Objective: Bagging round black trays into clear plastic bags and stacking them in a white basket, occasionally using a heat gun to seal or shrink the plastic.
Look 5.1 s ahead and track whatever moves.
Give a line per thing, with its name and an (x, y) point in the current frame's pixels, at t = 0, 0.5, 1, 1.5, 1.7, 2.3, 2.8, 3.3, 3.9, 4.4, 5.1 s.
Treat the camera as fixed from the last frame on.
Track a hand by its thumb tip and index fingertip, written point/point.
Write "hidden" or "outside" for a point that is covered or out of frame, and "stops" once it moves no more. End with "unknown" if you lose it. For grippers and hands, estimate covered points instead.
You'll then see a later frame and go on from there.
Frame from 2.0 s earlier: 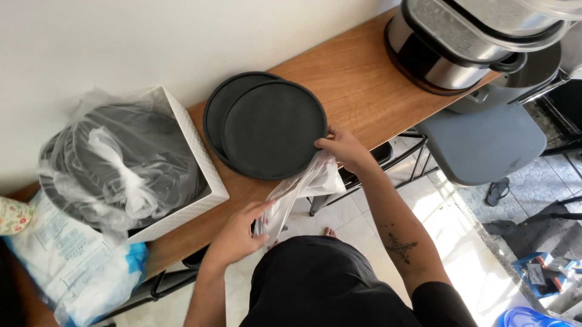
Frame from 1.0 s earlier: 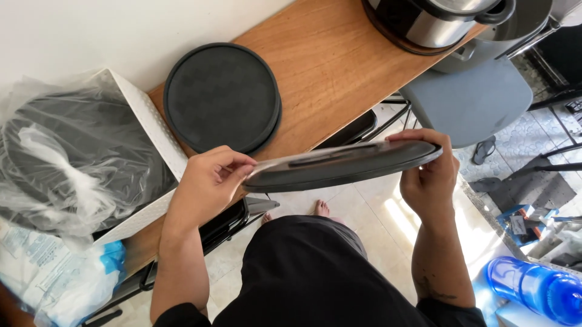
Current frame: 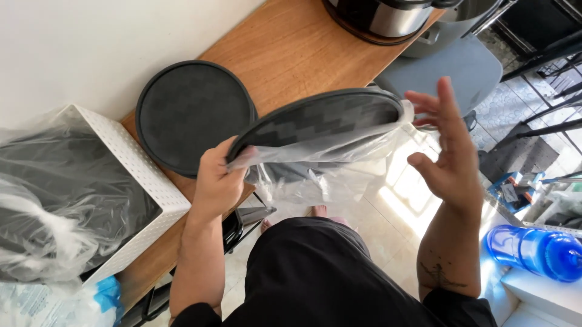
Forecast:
round black tray: (316, 125) (347, 162) (360, 191) (375, 185) (371, 198) (362, 193) (364, 194) (307, 253) hidden hidden hidden
clear plastic bag: (318, 163) (353, 192) (335, 177) (351, 170) (353, 194) (363, 154) (352, 136) (308, 235) (312, 237) (346, 240) (327, 248)
left hand: (249, 151)/(246, 167) (261, 195)/(267, 181) (274, 143)/(287, 152) (341, 179)/(351, 172) (348, 187)/(353, 188) (298, 149)/(296, 187) (303, 174)/(307, 147) (270, 216)/(275, 212) (301, 212)/(320, 227) (279, 245)/(288, 251) (302, 220)/(345, 227)
right hand: (411, 158)/(446, 83) (448, 159)/(465, 132) (410, 188)/(385, 178) (475, 187)/(451, 171) (409, 179)/(400, 175) (405, 208)/(396, 176) (410, 197)/(404, 193) (355, 230)/(347, 196) (341, 251)/(323, 234) (439, 241)/(412, 226) (328, 216)/(319, 211)

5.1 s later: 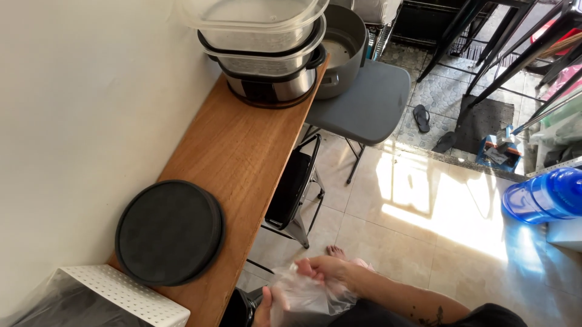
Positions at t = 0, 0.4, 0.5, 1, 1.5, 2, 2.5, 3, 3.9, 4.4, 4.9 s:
round black tray: hidden hidden hidden hidden hidden hidden hidden hidden (252, 267) (177, 254) outside
clear plastic bag: (307, 298) (310, 297) (311, 296) (318, 301) (319, 297) (315, 303) (319, 304) (319, 298) (245, 267) (169, 252) outside
left hand: (265, 283)/(308, 271) (288, 267)/(304, 264) (288, 268)/(308, 270) (314, 285)/(304, 281) (308, 289)/(293, 298) (304, 288)/(286, 296) (304, 281)/(291, 287) (298, 279)/(285, 287) (225, 289)/(215, 294) (165, 317)/(96, 315) outside
right hand: (302, 266)/(296, 265) (302, 276)/(290, 271) (300, 279)/(292, 276) (293, 276)/(298, 286) (304, 261)/(305, 275) (310, 291)/(292, 273) (313, 287)/(307, 288) (319, 265)/(318, 274) (277, 277)/(257, 257) (202, 256)/(205, 232) outside

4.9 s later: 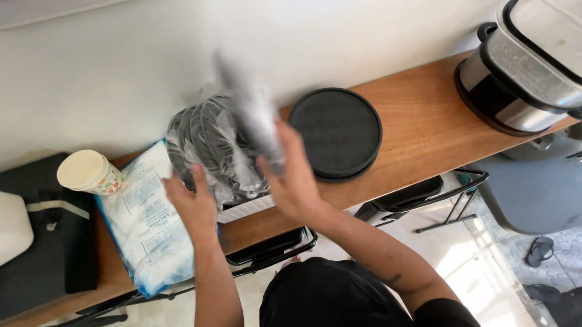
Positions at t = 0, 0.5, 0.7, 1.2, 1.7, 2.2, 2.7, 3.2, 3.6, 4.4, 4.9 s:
round black tray: (250, 111) (239, 131) (246, 138) stops
clear plastic bag: (252, 109) (238, 128) (249, 143) stops
clear plastic bag: hidden hidden hidden hidden (182, 259) (188, 253) (259, 236) (299, 248) (355, 202) (423, 182) (429, 198)
left hand: (198, 167)/(170, 164) (197, 163)/(172, 155) (185, 202)/(148, 185) (187, 280)/(173, 261) (170, 253)/(174, 249) (165, 254)/(174, 245) (161, 247)/(154, 239) (286, 303)/(268, 221) (374, 190)/(358, 189) (448, 193)/(437, 187) (432, 214)/(428, 209)
right hand: (263, 159)/(274, 125) (213, 189)/(230, 139) (227, 166)/(238, 131) (190, 278)/(174, 274) (194, 277)/(201, 273) (200, 277)/(204, 275) (345, 183)/(339, 188) (353, 214)/(356, 173) (390, 204)/(408, 157) (463, 195)/(459, 190) (462, 218)/(455, 218)

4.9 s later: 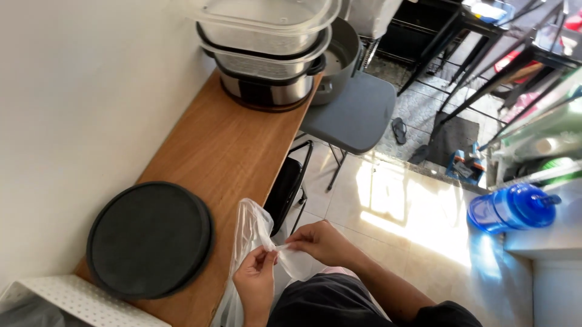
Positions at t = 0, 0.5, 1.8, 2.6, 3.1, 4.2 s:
round black tray: (148, 240) (148, 240) (148, 240) (148, 240) (153, 236) (326, 191)
clear plastic bag: (259, 245) (267, 251) (271, 257) (265, 252) (280, 259) (283, 268)
left hand: (275, 252)/(271, 248) (274, 262)/(270, 257) (269, 284)/(245, 237) (140, 280)/(94, 284) (100, 279)/(87, 270) (228, 250)/(231, 250)
right hand: (288, 245)/(286, 247) (294, 262)/(291, 256) (293, 249)/(290, 246) (309, 243)/(286, 225) (319, 244)/(304, 227) (332, 228)/(337, 245)

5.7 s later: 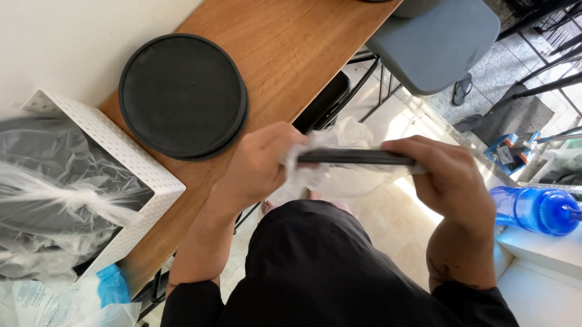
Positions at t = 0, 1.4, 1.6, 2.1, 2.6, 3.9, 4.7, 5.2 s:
round black tray: (356, 158) (317, 232) (329, 239) (342, 244) (354, 238) (338, 239) (348, 246) (338, 242)
clear plastic bag: (336, 165) (330, 238) (342, 252) (340, 250) (351, 226) (335, 221) (338, 235) (329, 230)
left hand: (319, 162)/(313, 149) (335, 300)/(343, 308) (291, 296)/(328, 308) (309, 219)/(314, 199) (337, 211)/(335, 214) (304, 189)/(326, 198) (340, 211)/(345, 208) (326, 206)/(315, 192)
right hand: (415, 158)/(391, 145) (331, 199)/(299, 193) (341, 248)/(303, 220) (327, 235)/(297, 224) (388, 231)/(374, 217) (373, 165)/(375, 176) (325, 211)/(326, 217) (331, 199)/(324, 204)

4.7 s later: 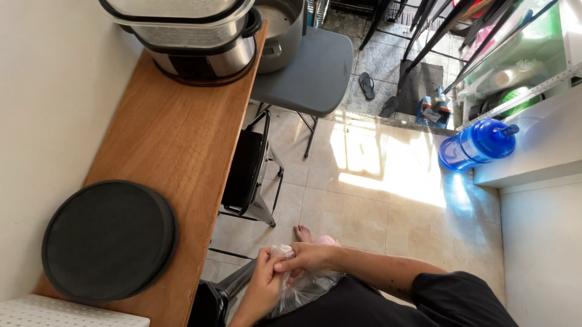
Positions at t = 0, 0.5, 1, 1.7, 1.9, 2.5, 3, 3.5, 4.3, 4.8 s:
round black tray: (305, 291) (299, 291) (304, 291) (299, 285) (297, 281) (283, 267) (204, 228) outside outside outside
clear plastic bag: (298, 283) (292, 282) (300, 288) (296, 281) (293, 277) (280, 267) (194, 221) (3, 311) outside outside
left hand: (287, 261)/(294, 255) (280, 261)/(266, 254) (293, 275)/(278, 282) (276, 263)/(266, 266) (274, 265)/(264, 270) (257, 289)/(259, 264) (263, 239)/(235, 214) outside outside outside
right hand: (275, 269)/(281, 273) (277, 254)/(275, 262) (285, 265)/(288, 262) (283, 263)/(278, 262) (296, 256)/(288, 264) (327, 272)/(304, 260) (288, 205)/(271, 210) (96, 266)/(98, 264) outside outside

